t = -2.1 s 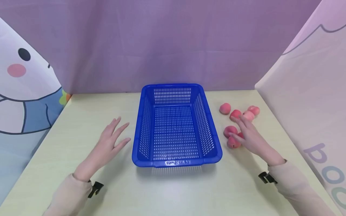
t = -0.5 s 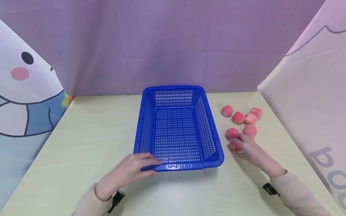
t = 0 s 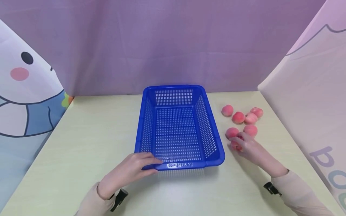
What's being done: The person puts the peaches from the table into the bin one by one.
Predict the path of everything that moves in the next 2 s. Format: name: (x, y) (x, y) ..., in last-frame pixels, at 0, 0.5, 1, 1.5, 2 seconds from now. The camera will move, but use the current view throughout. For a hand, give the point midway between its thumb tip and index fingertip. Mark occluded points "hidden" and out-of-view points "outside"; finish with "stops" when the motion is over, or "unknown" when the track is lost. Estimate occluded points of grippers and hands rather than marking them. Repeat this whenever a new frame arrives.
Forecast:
pink peach: (236, 145) (232, 130) (228, 113) (210, 92) (191, 88)

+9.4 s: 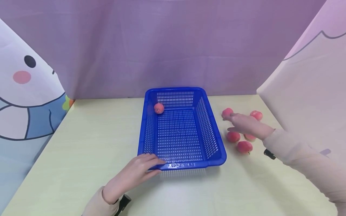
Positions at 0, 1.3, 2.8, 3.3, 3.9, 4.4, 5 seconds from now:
pink peach: (233, 136) (232, 136) (230, 120) (225, 112) (218, 102) (207, 99) (192, 101)
right hand: (225, 127) (226, 139) (228, 123) unknown

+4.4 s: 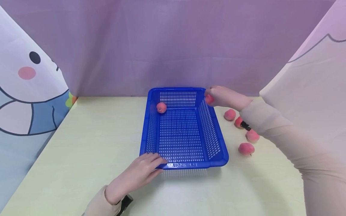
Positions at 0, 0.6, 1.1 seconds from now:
pink peach: (210, 99) (195, 101) (184, 105)
right hand: (207, 102) (192, 102) (181, 106)

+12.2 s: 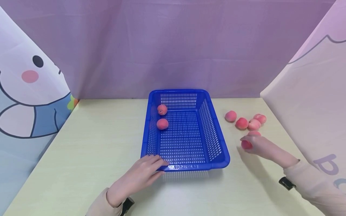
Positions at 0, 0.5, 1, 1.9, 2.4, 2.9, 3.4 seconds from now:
pink peach: (247, 144) (248, 136) (244, 127) (229, 114) (217, 111) (202, 111) (190, 111)
right hand: (243, 147) (248, 136) (244, 131) (223, 118) (213, 115) (198, 113) (185, 113)

